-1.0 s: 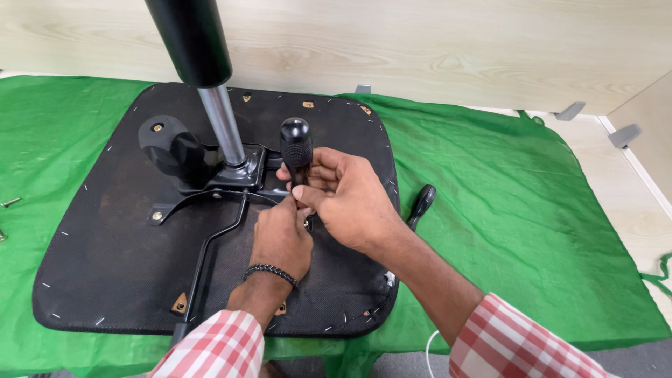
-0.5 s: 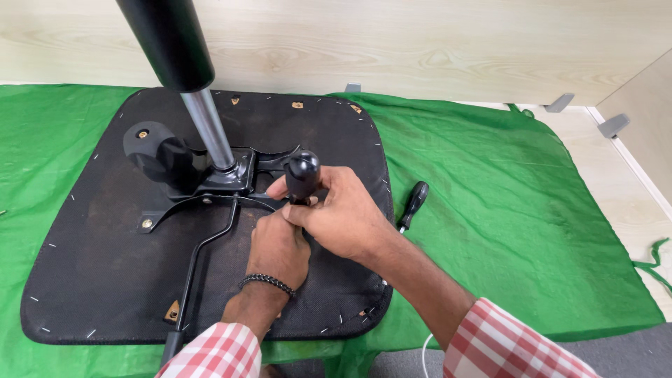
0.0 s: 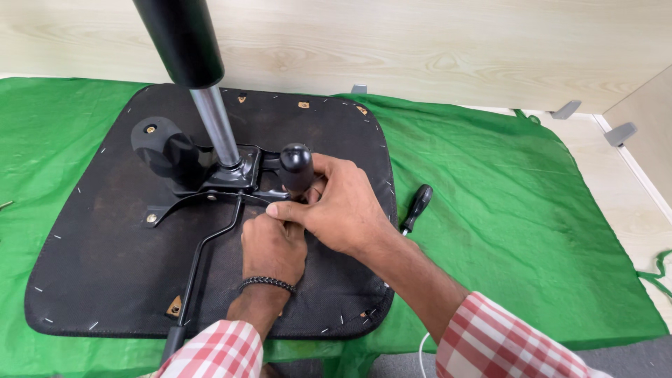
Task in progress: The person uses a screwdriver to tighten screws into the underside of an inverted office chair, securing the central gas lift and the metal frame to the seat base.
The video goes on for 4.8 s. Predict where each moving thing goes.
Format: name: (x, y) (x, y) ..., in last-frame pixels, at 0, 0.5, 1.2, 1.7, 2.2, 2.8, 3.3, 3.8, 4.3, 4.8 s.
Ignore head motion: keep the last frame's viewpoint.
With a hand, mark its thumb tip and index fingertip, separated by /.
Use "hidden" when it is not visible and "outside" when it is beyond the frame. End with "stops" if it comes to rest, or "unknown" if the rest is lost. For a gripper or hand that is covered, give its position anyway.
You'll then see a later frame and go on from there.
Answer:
large black-handled screwdriver: (297, 178) (285, 171) (293, 172) (293, 165) (303, 168) (313, 165) (299, 164) (300, 173) (303, 174) (308, 166)
left hand: (297, 214)/(290, 233) (302, 209)/(295, 220) (305, 210)/(296, 222) (299, 212)/(301, 216) (302, 215)/(301, 223) (306, 205)/(303, 210) (302, 210)/(300, 213) (297, 216)/(299, 218) (298, 222)/(302, 222) (308, 206)/(302, 212)
right hand: (279, 214)/(296, 196) (279, 207)/(294, 189) (278, 208)/(304, 197) (287, 197)/(281, 179) (286, 199)/(292, 182) (288, 200)/(313, 188) (291, 195)/(295, 183) (284, 198)/(276, 176) (281, 201)/(290, 188) (290, 200)/(306, 186)

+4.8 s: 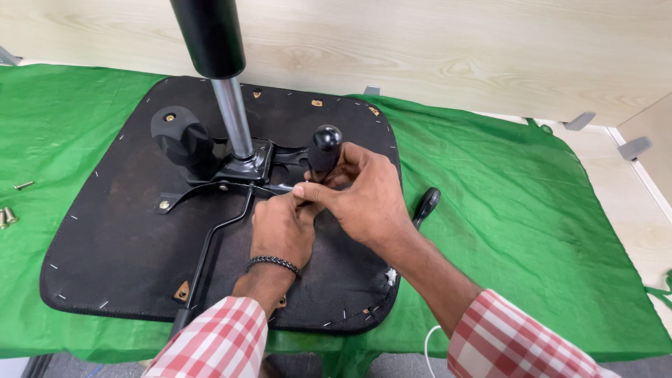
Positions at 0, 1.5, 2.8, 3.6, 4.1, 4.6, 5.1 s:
large black-handled screwdriver: (321, 162) (326, 161) (311, 160) (317, 162) (323, 165) (343, 155) (378, 169)
left hand: (318, 202)/(312, 208) (316, 205)/(320, 202) (309, 204)/(316, 199) (310, 205)/(309, 211) (317, 207)/(316, 203) (320, 202)/(321, 202) (315, 232)/(316, 216)
right hand: (302, 194)/(318, 182) (306, 189)/(322, 179) (310, 192)/(296, 156) (304, 185)/(319, 165) (314, 190)/(307, 170) (314, 177)/(349, 164) (354, 172)/(377, 164)

